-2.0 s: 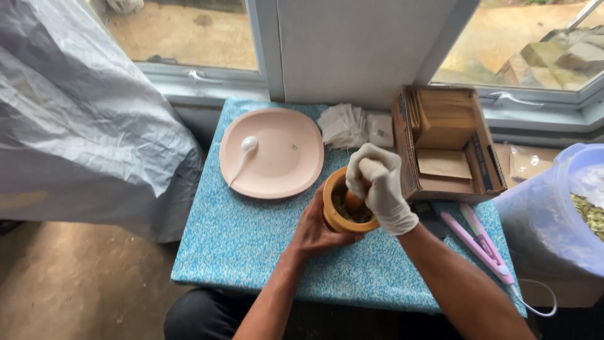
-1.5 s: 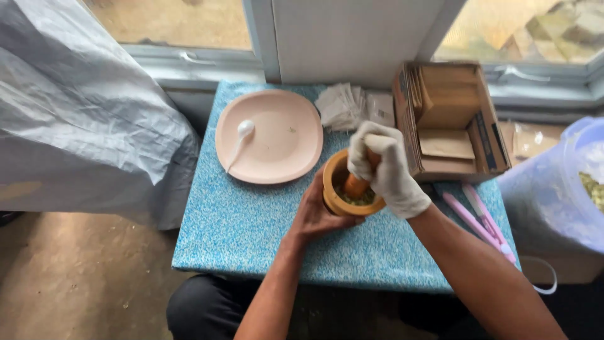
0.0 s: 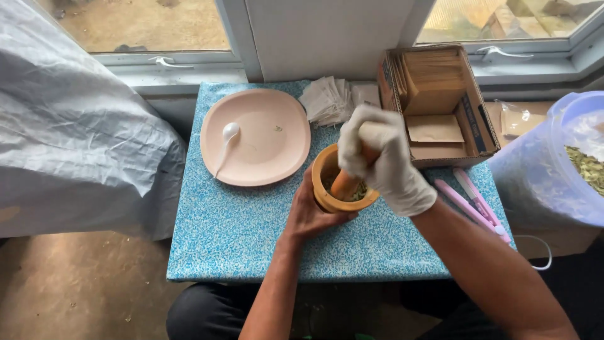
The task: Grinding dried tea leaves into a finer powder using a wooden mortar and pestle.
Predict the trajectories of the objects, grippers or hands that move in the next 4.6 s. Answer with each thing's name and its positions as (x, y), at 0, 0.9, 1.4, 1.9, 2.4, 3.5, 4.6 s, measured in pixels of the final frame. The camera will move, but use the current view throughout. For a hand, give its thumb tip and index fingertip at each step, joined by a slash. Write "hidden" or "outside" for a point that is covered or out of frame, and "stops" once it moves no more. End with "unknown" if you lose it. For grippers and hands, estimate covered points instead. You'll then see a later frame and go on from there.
wooden pestle: (355, 167) (349, 178) (349, 167) (350, 156) (370, 162) (352, 166) (357, 154)
right hand: (355, 134)/(350, 153) (344, 150)/(340, 167) (334, 141)/(333, 155) (338, 142)/(333, 156) (366, 135)/(360, 149) (350, 141)/(346, 155) (356, 129)/(350, 141)

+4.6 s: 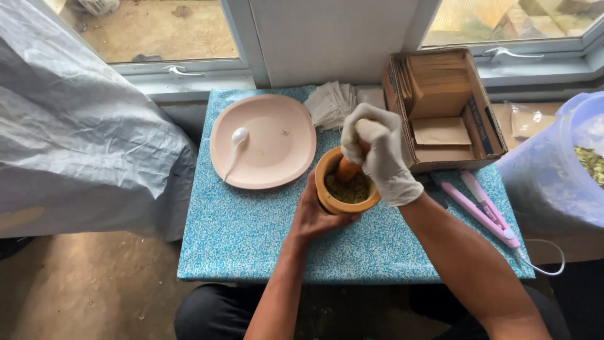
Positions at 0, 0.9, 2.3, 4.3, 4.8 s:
wooden pestle: (356, 153) (352, 168) (364, 164) (361, 153) (359, 147)
left hand: (364, 215)/(331, 153) (364, 215)/(329, 154) (311, 338)/(308, 318) unknown
right hand: (355, 129)/(348, 140) (332, 152)/(331, 164) (355, 137)/(353, 150) (361, 144)/(359, 170) (369, 132)/(362, 151)

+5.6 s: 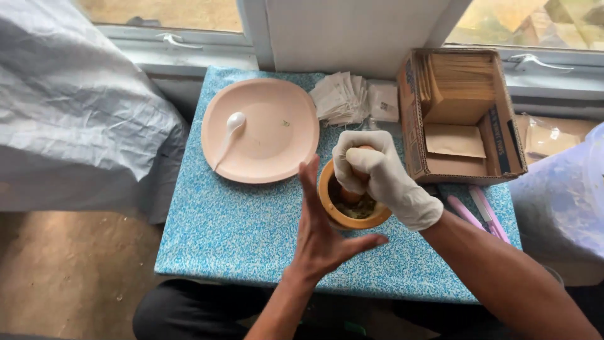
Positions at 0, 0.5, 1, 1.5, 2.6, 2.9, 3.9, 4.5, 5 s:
wooden pestle: (357, 177) (365, 173) (362, 171) (368, 172) (373, 162) (353, 169) (364, 155) (372, 164) (388, 163)
left hand: (380, 242)/(302, 162) (387, 225)/(327, 153) (381, 222)/(329, 150) (380, 219)/(336, 153) (377, 215)/(331, 151) (379, 214)/(330, 151) (380, 216)/(334, 152) stops
right hand: (353, 164)/(352, 173) (348, 170)/(352, 187) (363, 155)/(360, 174) (357, 158)/(359, 174) (358, 144)/(360, 165) (334, 167)/(341, 184) (364, 133)/(356, 149) (374, 139)/(365, 160) (384, 141)/(379, 163)

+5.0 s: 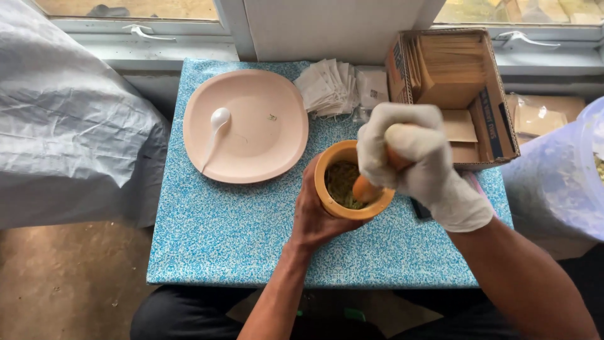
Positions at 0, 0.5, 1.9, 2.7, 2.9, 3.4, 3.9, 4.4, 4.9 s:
wooden pestle: (385, 166) (367, 159) (373, 157) (367, 170) (370, 156) (369, 169) (355, 173) (364, 172) (365, 165)
right hand: (379, 144)/(375, 166) (373, 132)/(363, 157) (363, 145)/(357, 163) (351, 155)/(349, 171) (367, 133)/(362, 152) (381, 130)/(368, 155) (339, 134)/(336, 145) (350, 142)/(361, 158) (346, 145)/(346, 162)

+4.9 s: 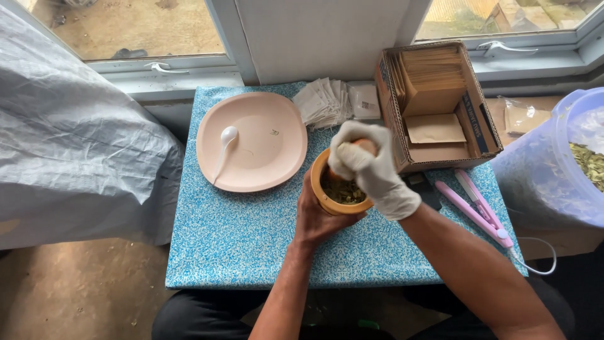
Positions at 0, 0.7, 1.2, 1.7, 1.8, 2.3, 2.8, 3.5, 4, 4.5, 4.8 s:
wooden pestle: (349, 161) (352, 172) (356, 161) (335, 166) (336, 161) (340, 172) (372, 154) (361, 158) (344, 173) (345, 169) (346, 159)
right hand: (331, 144)/(332, 159) (327, 156)/(329, 168) (325, 139)/(334, 155) (308, 157)/(312, 169) (311, 159)/(317, 173) (311, 164)/(313, 173) (365, 129)/(368, 151) (354, 137)/(357, 157) (332, 160)/(336, 174) (329, 162)/(336, 175) (332, 141)/(333, 155)

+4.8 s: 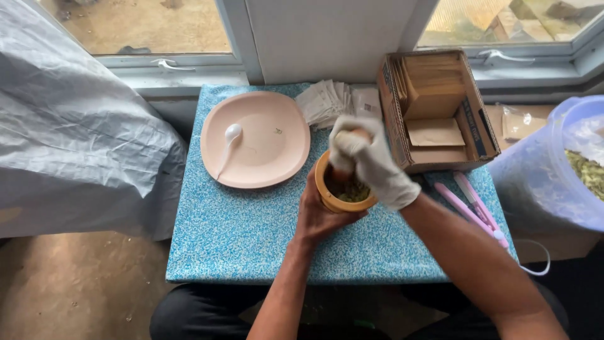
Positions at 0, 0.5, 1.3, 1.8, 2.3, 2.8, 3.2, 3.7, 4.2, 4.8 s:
wooden pestle: (349, 158) (340, 171) (344, 167) (365, 170) (362, 158) (354, 156) (349, 169) (366, 171) (353, 165) (348, 170)
left hand: (370, 210)/(326, 152) (367, 212)/(324, 156) (369, 209)/(323, 155) (370, 210)/(328, 153) (371, 211)/(328, 154) (371, 215)/(328, 157) (364, 215)/(330, 164) (363, 213)/(327, 158) stops
right hand: (336, 140)/(336, 154) (311, 157)/(316, 170) (323, 161)/(329, 173) (346, 153)/(348, 162) (353, 138)/(356, 153) (334, 139)/(336, 153) (329, 163)/(328, 169) (346, 152)/(356, 164) (342, 144)/(341, 160) (331, 164)/(336, 175)

